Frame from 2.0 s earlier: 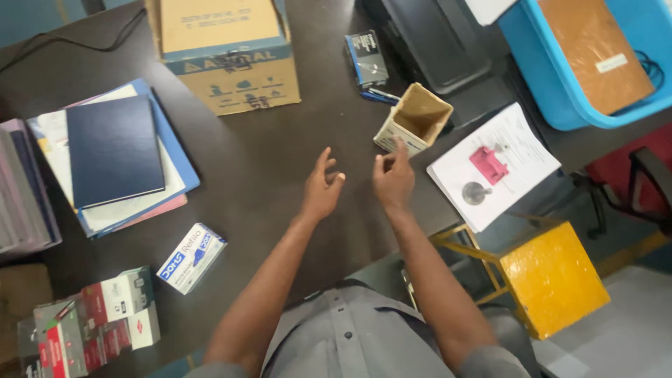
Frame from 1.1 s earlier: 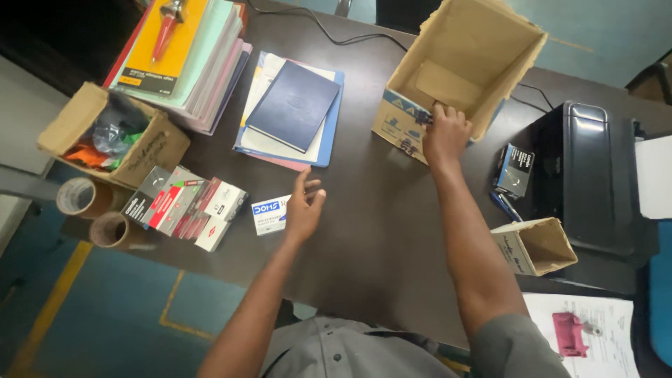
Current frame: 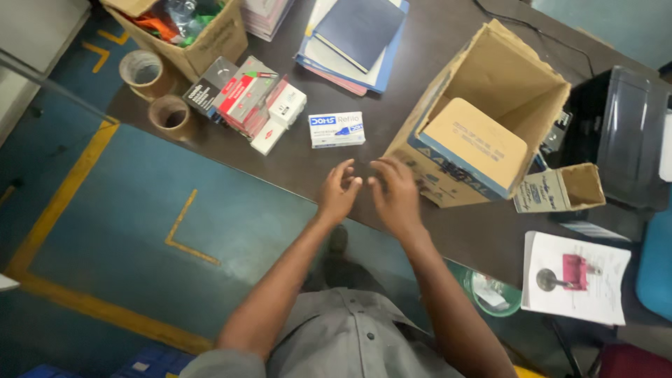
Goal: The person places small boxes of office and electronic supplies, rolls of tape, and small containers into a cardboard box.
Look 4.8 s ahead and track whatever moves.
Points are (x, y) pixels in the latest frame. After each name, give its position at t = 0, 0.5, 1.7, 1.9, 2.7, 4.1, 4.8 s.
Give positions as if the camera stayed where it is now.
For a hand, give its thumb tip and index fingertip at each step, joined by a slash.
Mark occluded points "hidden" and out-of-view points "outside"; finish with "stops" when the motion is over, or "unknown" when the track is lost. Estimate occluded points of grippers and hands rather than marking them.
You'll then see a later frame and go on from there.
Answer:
white and blue DOMS Refilo box: (337, 129) (325, 132) (339, 148) (380, 150) (498, 156) (423, 115) (423, 114)
left hand: (358, 181)/(351, 161) (317, 163)/(302, 149) (315, 151)/(302, 136) (346, 143)/(338, 129) (445, 191)/(441, 141) (465, 199)/(456, 182) (472, 202)/(462, 184)
right hand: (374, 180)/(377, 164) (332, 160)/(342, 131) (353, 156)/(375, 131) (386, 170)/(426, 137) (475, 195)/(536, 165) (422, 136)/(447, 113) (436, 121)/(435, 119)

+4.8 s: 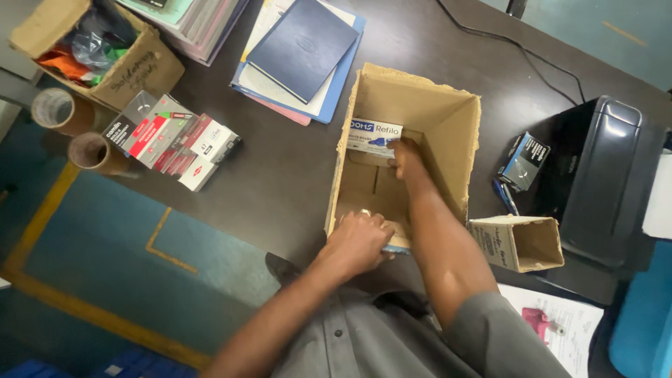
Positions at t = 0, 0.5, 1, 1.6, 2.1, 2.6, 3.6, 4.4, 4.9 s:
large open cardboard box: (404, 158) (398, 173) (381, 198) (381, 190) (379, 187) (361, 186) stops
white and blue DOMS Refilo box: (375, 138) (360, 141) (331, 159) (312, 171) (293, 162) stops
small white box with black label: (215, 142) (215, 142) (215, 142) (215, 142) (215, 142) (215, 142) (215, 142) (177, 153) (345, 176)
white and teal Dow 340 box: (198, 172) (198, 172) (198, 172) (198, 172) (198, 172) (198, 172) (191, 176) (202, 188) (203, 189)
left hand: (392, 259)/(384, 237) (405, 275)/(393, 248) (334, 219)/(346, 198) (320, 211)/(295, 183) (320, 214)/(295, 189) (211, 185)/(171, 176) (189, 196)/(164, 183) (196, 207)/(182, 195) (177, 237)/(155, 212)
right hand: (389, 146)/(389, 142) (377, 150)/(377, 140) (338, 153)/(337, 146) (321, 183)/(308, 160) (343, 169)/(327, 134) (323, 155)/(322, 130) (163, 246)/(162, 201) (144, 192)/(169, 137) (337, 205)/(363, 154)

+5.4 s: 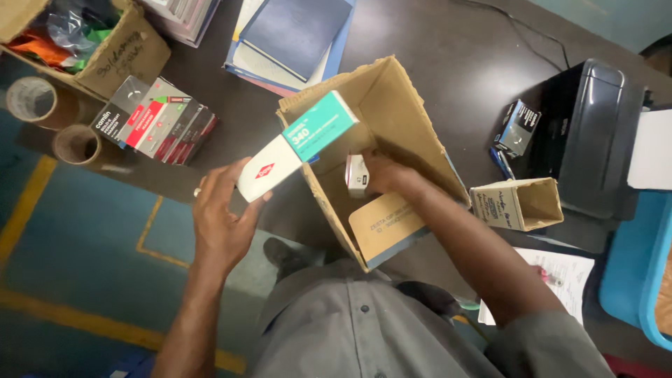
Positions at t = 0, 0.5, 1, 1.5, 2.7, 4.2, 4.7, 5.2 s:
large open cardboard box: (373, 163) (373, 163) (368, 158) (339, 210) (339, 210) (362, 182) (364, 178) (369, 177)
small white box with black label: (357, 174) (331, 242) stops
white and teal Dow 340 box: (297, 145) (351, 129) (373, 144) (360, 162) (362, 139) (341, 189) (333, 186) (349, 189)
left hand: (267, 194)/(249, 159) (315, 174)/(303, 138) (327, 180)/(323, 143) (317, 186)/(317, 153) (325, 173)/(318, 138) (295, 175)/(317, 154) (296, 175)/(316, 159) (295, 175)/(316, 160)
right hand: (366, 193)/(366, 151) (372, 190)/(366, 169) (408, 249)/(407, 228) (365, 279)/(368, 254) (328, 232)/(314, 224) (333, 195)/(348, 188) (322, 193)/(347, 174) (360, 198)/(355, 175)

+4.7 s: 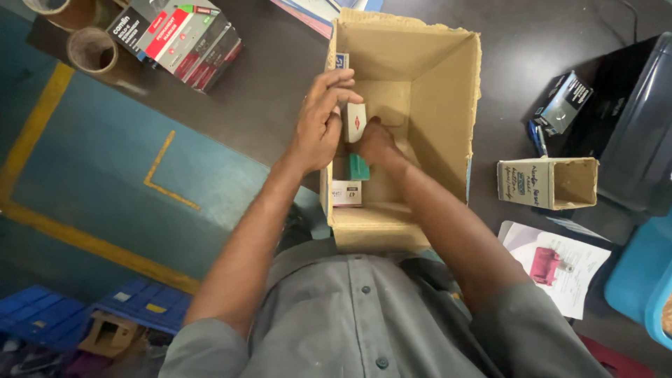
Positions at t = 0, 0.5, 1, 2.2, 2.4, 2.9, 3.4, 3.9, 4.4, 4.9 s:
white and teal Dow 340 box: (357, 142) (371, 149) (368, 140) (410, 169) stops
red and grey marker box with green marking: (181, 29) (181, 29) (181, 29) (181, 29) (181, 29) (181, 29) (164, 47) (167, 7) (390, 32) (477, 46)
left hand: (330, 116)/(356, 101) (329, 116)/(356, 102) (331, 117)/(358, 103) (339, 98)/(347, 85) (303, 86)/(307, 65) (199, 110)/(193, 95) (175, 92)/(137, 75) (188, 75)/(161, 45) (348, 71)/(347, 35) (420, 110)/(398, 17)
right hand: (344, 148)/(372, 132) (380, 160)/(379, 136) (363, 154)/(359, 120) (452, 47)/(453, 20) (430, 28)/outside (236, 70)/(222, 42) (199, 53)/(200, 11) (179, 12)/outside (380, 86)/outside (544, 58)/(523, 21)

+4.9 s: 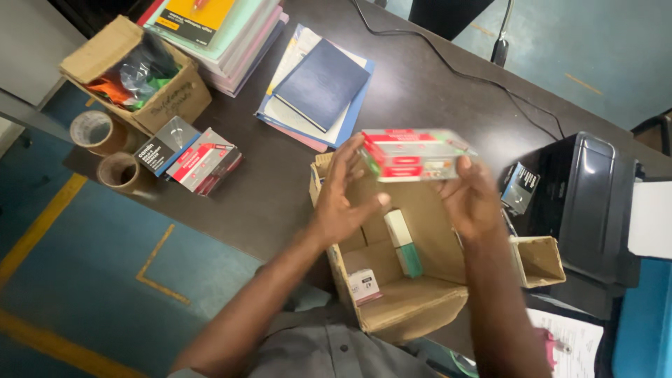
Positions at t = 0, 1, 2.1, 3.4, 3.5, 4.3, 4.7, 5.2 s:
red and grey marker box with green marking: (415, 154) (377, 181) (350, 197) stops
red and grey marker box: (203, 161) (203, 161) (203, 161) (192, 166) (189, 166) (285, 164) (361, 165) (376, 172)
left hand: (383, 200)/(356, 138) (338, 184)/(324, 152) (313, 177)/(297, 146) (186, 206)/(173, 194) (180, 202)/(176, 194) (248, 167)/(277, 151) (332, 166)/(351, 157) (387, 202)/(371, 173)
right hand: (463, 159)/(447, 134) (381, 162)/(366, 171) (349, 165)/(349, 167) (178, 171)/(193, 152) (169, 172)/(184, 151) (250, 216)/(273, 154) (393, 175)/(370, 134) (415, 159)/(383, 157)

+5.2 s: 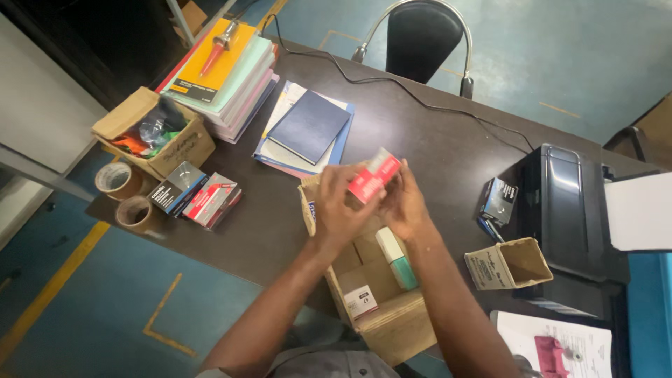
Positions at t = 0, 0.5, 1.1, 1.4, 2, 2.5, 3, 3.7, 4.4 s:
large open cardboard box: (373, 262) (373, 262) (373, 262) (373, 262) (373, 262) (392, 206) (385, 205) stops
white and blue DOMS Refilo box: (312, 211) (312, 211) (312, 211) (312, 211) (312, 211) (312, 211) (312, 211) (334, 210) (339, 228)
red and grey marker box: (374, 175) (383, 181) (392, 183) (394, 188) (385, 197) (355, 199) (355, 192) stops
left hand: (381, 192)/(364, 165) (395, 205)/(373, 172) (349, 195)/(346, 168) (377, 204)/(387, 179) (367, 186)/(394, 167) (329, 169)/(333, 153) (328, 169)/(331, 157) stops
right hand: (405, 161)/(378, 161) (406, 152)/(383, 156) (414, 168)/(387, 165) (410, 177)/(390, 174) (391, 195)/(378, 196) (365, 194)/(360, 207) (367, 193)/(366, 182) (342, 225)/(336, 198) (345, 263)/(339, 234)

